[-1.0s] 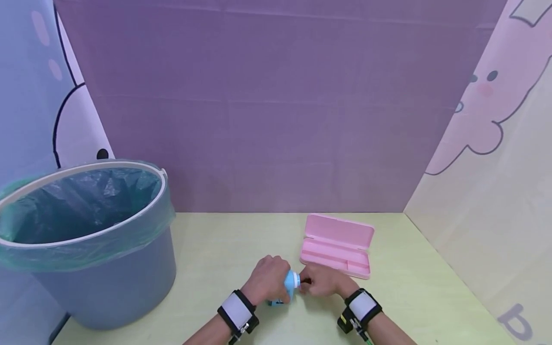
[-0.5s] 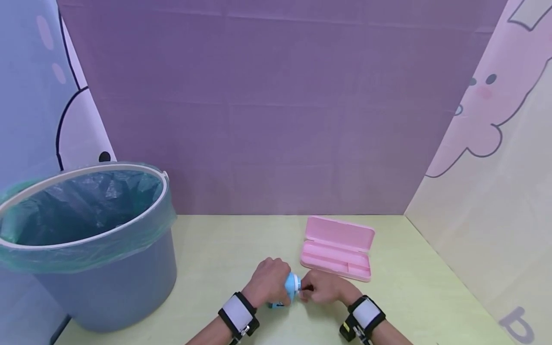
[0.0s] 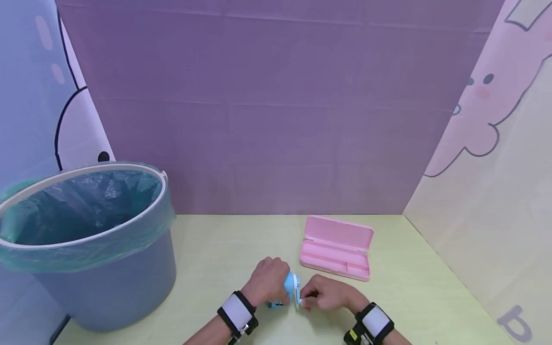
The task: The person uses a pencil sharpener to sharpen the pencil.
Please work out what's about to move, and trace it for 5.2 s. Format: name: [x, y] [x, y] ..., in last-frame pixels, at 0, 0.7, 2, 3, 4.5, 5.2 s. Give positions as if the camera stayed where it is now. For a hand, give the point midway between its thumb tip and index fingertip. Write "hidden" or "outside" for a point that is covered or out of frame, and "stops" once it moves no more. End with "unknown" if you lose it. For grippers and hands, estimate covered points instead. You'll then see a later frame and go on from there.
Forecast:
blue pencil sharpener crank handle: [298, 295] [299, 294] [301, 287] [300, 276] [296, 273] [298, 281]
right hand: [301, 298] [303, 297] [305, 287] [301, 272] [294, 270] [298, 283]

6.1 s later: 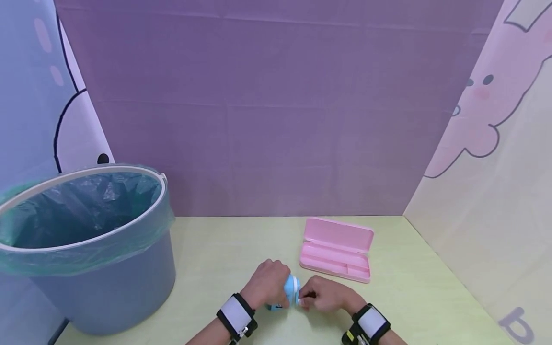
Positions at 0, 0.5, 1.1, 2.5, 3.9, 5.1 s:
blue pencil sharpener crank handle: [298, 294] [299, 298] [300, 296] [299, 280] [298, 270] [298, 283]
right hand: [300, 297] [301, 300] [304, 300] [302, 277] [297, 265] [296, 281]

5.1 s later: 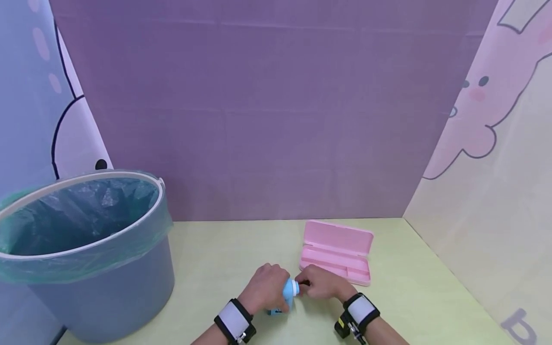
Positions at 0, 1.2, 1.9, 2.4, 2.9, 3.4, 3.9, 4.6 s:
blue pencil sharpener crank handle: [298, 287] [299, 300] [300, 299] [301, 295] [300, 284] [299, 277] [297, 274] [296, 278]
right hand: [296, 284] [301, 303] [304, 301] [304, 296] [301, 281] [298, 272] [297, 267] [293, 273]

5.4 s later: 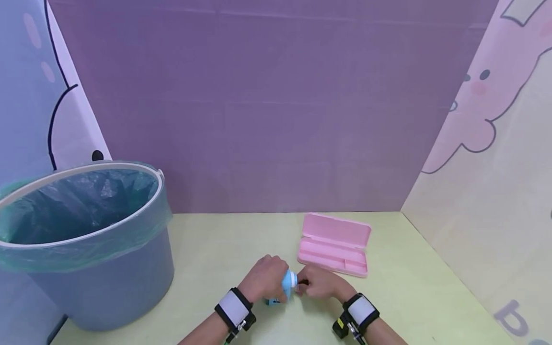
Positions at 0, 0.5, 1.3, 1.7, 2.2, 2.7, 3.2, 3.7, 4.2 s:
blue pencil sharpener crank handle: [297, 282] [295, 291] [297, 289] [298, 285] [298, 277] [296, 268] [295, 267] [295, 274] [297, 281]
right hand: [296, 284] [299, 293] [301, 290] [300, 285] [298, 276] [296, 263] [293, 260] [291, 270] [296, 285]

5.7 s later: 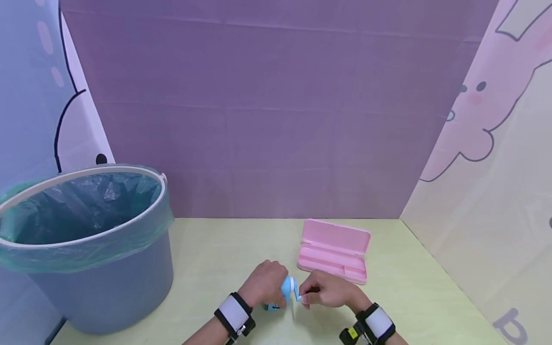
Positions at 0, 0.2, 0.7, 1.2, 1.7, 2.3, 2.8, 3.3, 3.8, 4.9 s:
blue pencil sharpener crank handle: [298, 294] [297, 291] [296, 280] [295, 272] [294, 272] [295, 282] [296, 287] [295, 297] [297, 296] [295, 271]
right hand: [300, 295] [300, 292] [297, 276] [295, 266] [291, 266] [292, 279] [295, 291] [297, 300] [300, 299] [294, 266]

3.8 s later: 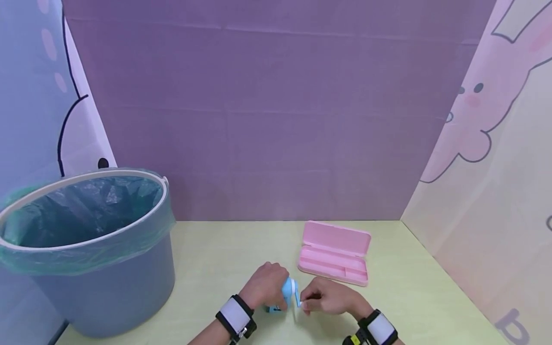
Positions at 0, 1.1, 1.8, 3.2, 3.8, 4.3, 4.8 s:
blue pencil sharpener crank handle: [298, 298] [296, 273] [295, 280] [299, 297] [298, 289] [297, 280] [297, 274]
right hand: [302, 301] [295, 267] [292, 276] [300, 300] [299, 287] [298, 274] [294, 267]

